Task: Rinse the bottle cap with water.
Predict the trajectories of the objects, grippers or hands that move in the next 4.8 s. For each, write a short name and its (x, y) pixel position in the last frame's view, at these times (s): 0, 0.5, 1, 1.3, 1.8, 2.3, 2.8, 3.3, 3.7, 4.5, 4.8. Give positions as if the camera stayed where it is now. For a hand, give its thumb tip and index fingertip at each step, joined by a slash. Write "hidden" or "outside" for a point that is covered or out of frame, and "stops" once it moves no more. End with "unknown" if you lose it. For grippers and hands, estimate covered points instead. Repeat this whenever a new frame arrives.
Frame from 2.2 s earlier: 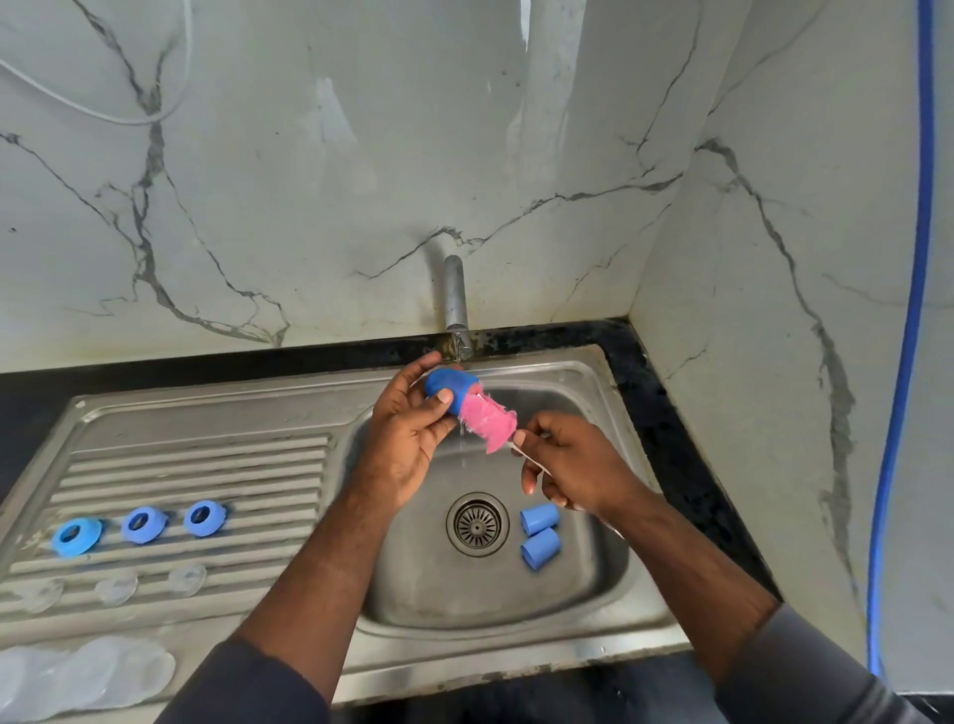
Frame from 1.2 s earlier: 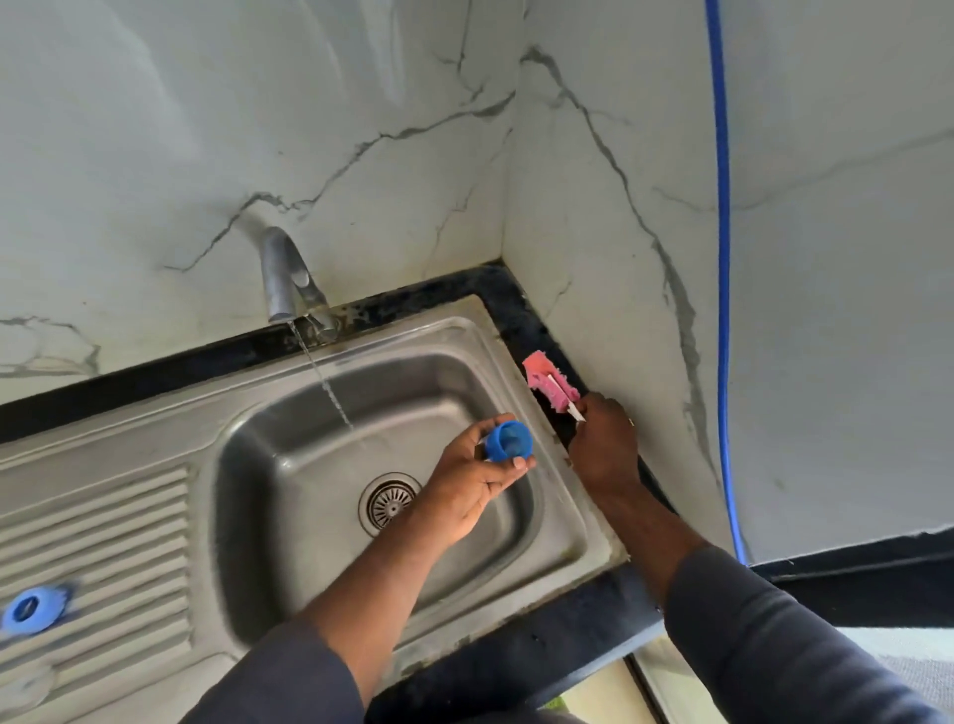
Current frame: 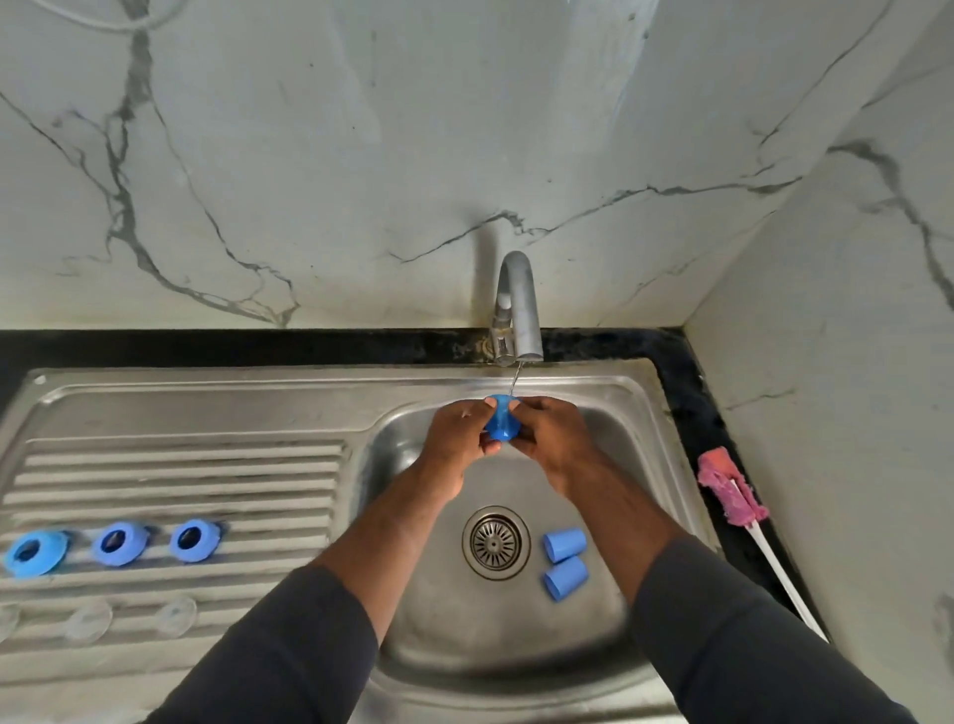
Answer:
translucent blue domed bottle cap: (502, 419) (497, 422) (512, 413) (514, 418) (514, 425) (519, 419) (504, 411) (514, 399) (506, 406) (506, 415) (509, 400)
left hand: (489, 398)/(498, 407) (488, 412)/(493, 409) (500, 405)/(504, 405) (510, 404)/(501, 406) (512, 433)/(501, 413) (501, 421)/(496, 409) (489, 407)/(487, 400) (470, 433)/(476, 421) (453, 444)/(462, 429) (450, 447)/(458, 437) (448, 443)/(456, 435)
right hand: (511, 410)/(506, 406) (512, 413)/(501, 409) (523, 408)/(514, 408) (507, 394)/(501, 406) (522, 429)/(505, 428) (527, 410)/(517, 410) (502, 419)/(500, 398) (502, 414)/(525, 379) (498, 433)/(514, 394) (496, 432)/(514, 399) (502, 426)/(519, 390)

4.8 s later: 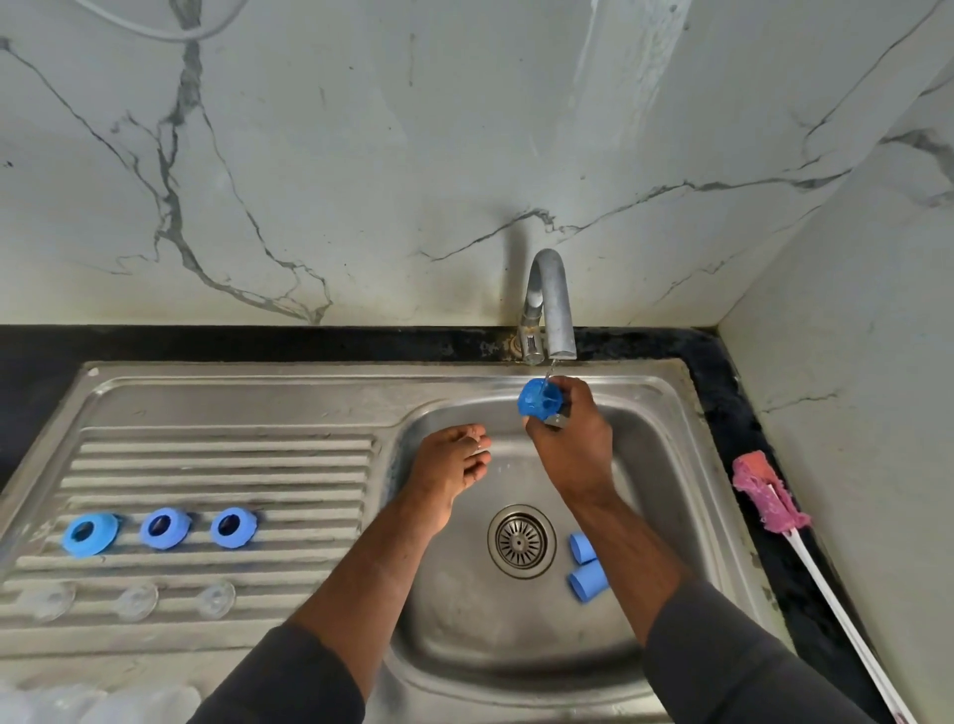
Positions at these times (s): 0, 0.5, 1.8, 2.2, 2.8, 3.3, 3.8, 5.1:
translucent blue domed bottle cap: (540, 399) (532, 407) (517, 503) (534, 512) (296, 466) (129, 469) (110, 476) (110, 476)
left hand: (476, 441)/(484, 433) (485, 437)/(493, 430) (534, 520)/(514, 485) (540, 518)/(521, 502) (247, 510)/(250, 480) (10, 518)/(36, 493) (122, 474)/(131, 463) (519, 570)/(518, 560)
right hand: (530, 426)/(548, 389) (526, 429)/(542, 389) (534, 538)/(527, 496) (545, 546)/(539, 507) (287, 494)/(289, 451) (114, 482)/(101, 462) (177, 460)/(175, 436) (605, 553)/(590, 543)

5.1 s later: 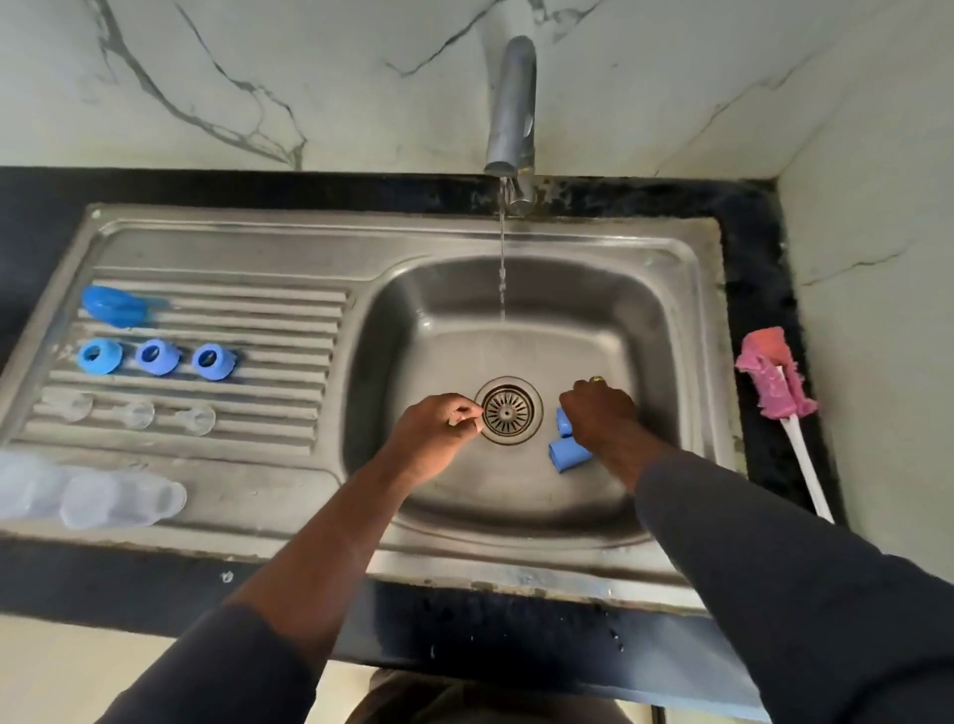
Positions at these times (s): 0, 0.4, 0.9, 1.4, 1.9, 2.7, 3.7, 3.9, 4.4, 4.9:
light blue cylindrical bottle cap: (565, 421) (535, 372) (486, 282) (489, 280) (490, 267) (502, 249) (482, 259) (480, 259) (492, 243) (481, 259)
left hand: (477, 425)/(480, 417) (481, 398)/(483, 399) (473, 287)/(485, 285) (490, 283)/(493, 275) (492, 265)/(498, 256) (497, 249)/(498, 237) (478, 265)/(486, 257) (475, 279)/(484, 262) (461, 279)/(471, 271) (455, 289)/(463, 280)
right hand: (585, 425)/(573, 415) (542, 386)/(552, 375) (494, 284)/(509, 283) (512, 279)/(509, 278) (512, 259)/(508, 269) (521, 235)/(512, 254) (492, 288)/(501, 255) (491, 298)/(499, 258) (494, 282)/(511, 251) (484, 292)/(498, 260)

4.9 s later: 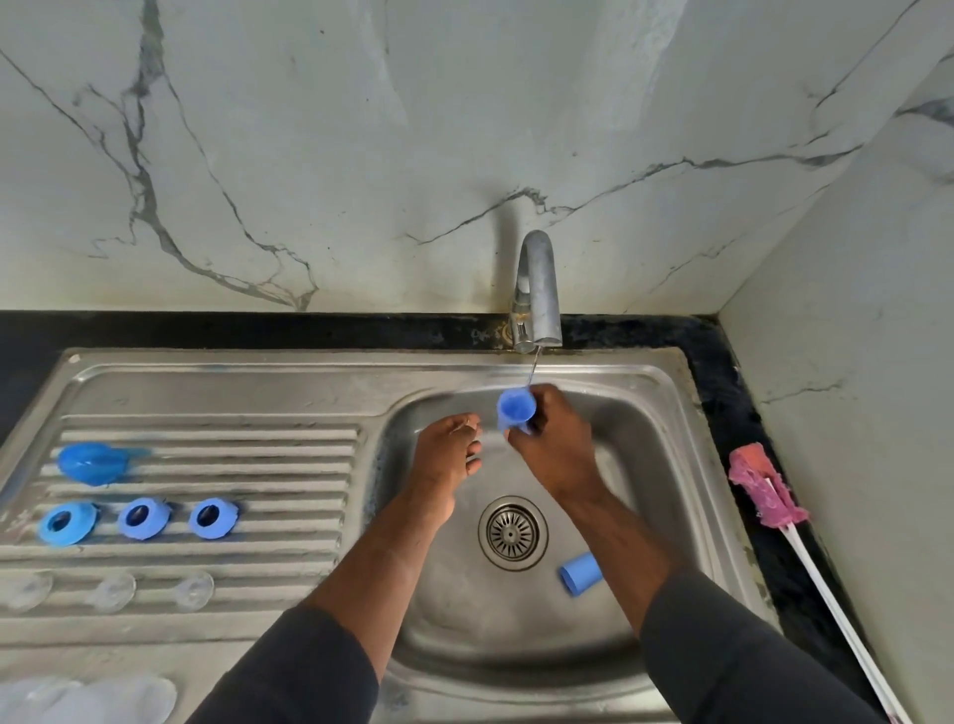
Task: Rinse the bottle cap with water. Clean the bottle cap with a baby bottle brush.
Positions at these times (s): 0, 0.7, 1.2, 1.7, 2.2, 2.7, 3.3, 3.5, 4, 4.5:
pink sponge bottle brush with white handle: (777, 506) (777, 506) (777, 506) (777, 506) (778, 510) (634, 482) (535, 495) (523, 506) (550, 496) (516, 490)
light blue cylindrical bottle cap: (516, 409) (520, 407) (527, 492) (636, 523) (672, 541) (556, 507) (482, 513) (476, 522) (482, 508) (454, 496)
left hand: (474, 427)/(483, 419) (489, 410)/(505, 424) (522, 462)/(527, 464) (656, 541)/(645, 507) (699, 558)/(666, 516) (581, 530)/(564, 485) (507, 544)/(491, 487) (506, 551)/(489, 496) (479, 490)/(490, 501) (398, 449)/(472, 482)
right hand: (507, 432)/(518, 402) (512, 428)/(521, 397) (534, 474)/(522, 498) (659, 500)/(657, 521) (816, 571)/(811, 563) (679, 535)/(690, 561) (573, 555)/(584, 572) (561, 569)/(571, 590) (578, 570)/(582, 595) (545, 559)/(557, 583)

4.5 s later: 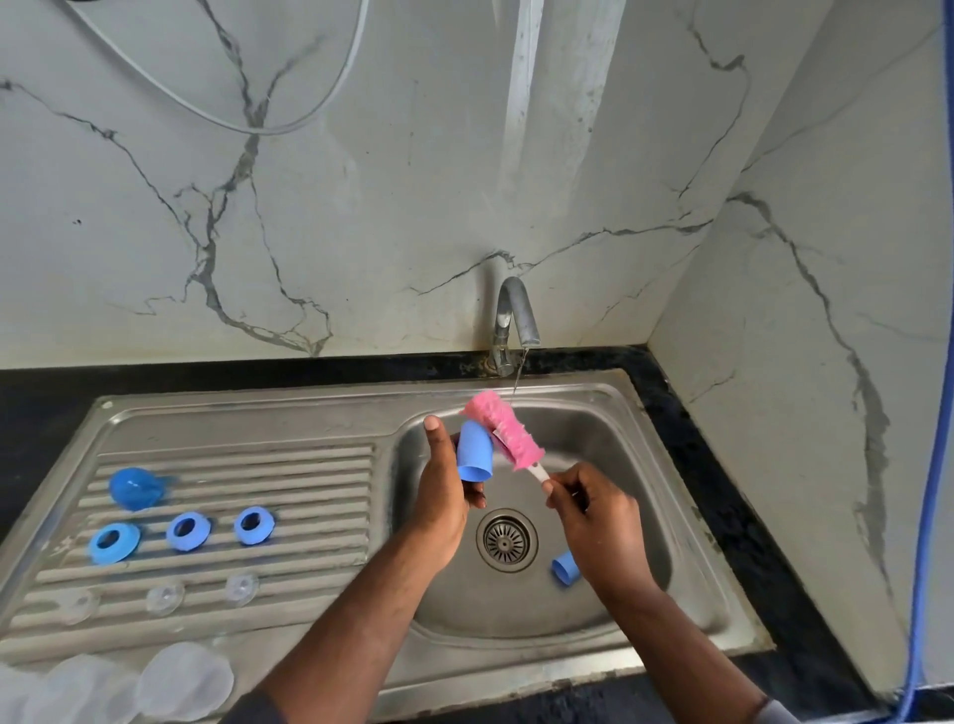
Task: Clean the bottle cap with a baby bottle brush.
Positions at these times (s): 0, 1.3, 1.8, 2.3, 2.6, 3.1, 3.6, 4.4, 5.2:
pink sponge bottle brush with white handle: (519, 446) (523, 452) (540, 449) (545, 448) (553, 444) (557, 436) (552, 448) (566, 451) (573, 438)
light blue cylindrical bottle cap: (475, 451) (487, 462) (507, 453) (508, 452) (510, 441) (507, 434) (509, 441) (527, 442) (531, 417)
left hand: (433, 418)/(486, 443) (451, 424)/(501, 445) (498, 427)/(518, 433) (502, 427)/(519, 430) (505, 418)/(514, 422) (494, 418)/(507, 418) (500, 408)/(511, 415) (516, 408)/(526, 415) (516, 403)/(530, 401)
right hand: (545, 490)/(556, 502) (553, 487)/(567, 496) (574, 489)/(587, 501) (582, 487)/(595, 494) (589, 484)/(600, 494) (589, 478)/(604, 485) (590, 483)/(607, 493) (602, 490)/(615, 501) (608, 481)/(627, 492)

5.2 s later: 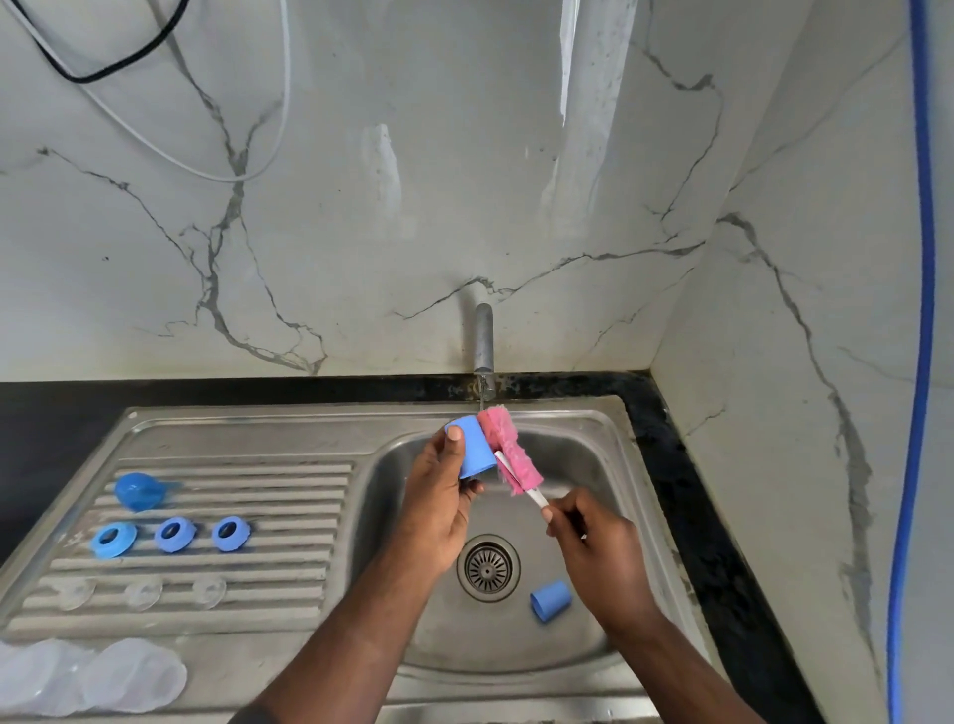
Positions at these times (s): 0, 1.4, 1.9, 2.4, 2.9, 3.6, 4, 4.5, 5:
pink sponge bottle brush with white handle: (519, 469) (495, 483) (479, 499) (462, 474) (432, 464) (446, 467) (463, 461) (498, 445) (495, 457)
light blue cylindrical bottle cap: (471, 446) (433, 454) (438, 465) (433, 459) (413, 442) (426, 445) (438, 437) (472, 421) (471, 438)
left hand: (456, 432)/(472, 430) (421, 446)/(440, 450) (432, 454)/(438, 454) (422, 456)/(435, 447) (412, 427)/(422, 408) (423, 426)/(439, 440) (440, 404)/(447, 409) (460, 425)/(471, 413) (461, 406)/(476, 423)
right hand: (549, 516)/(563, 530) (525, 530)/(535, 534) (518, 533)/(531, 531) (499, 502)/(507, 492) (461, 495)/(478, 501) (464, 502)/(482, 506) (490, 499)/(502, 483) (516, 472)/(532, 469) (517, 490)/(526, 480)

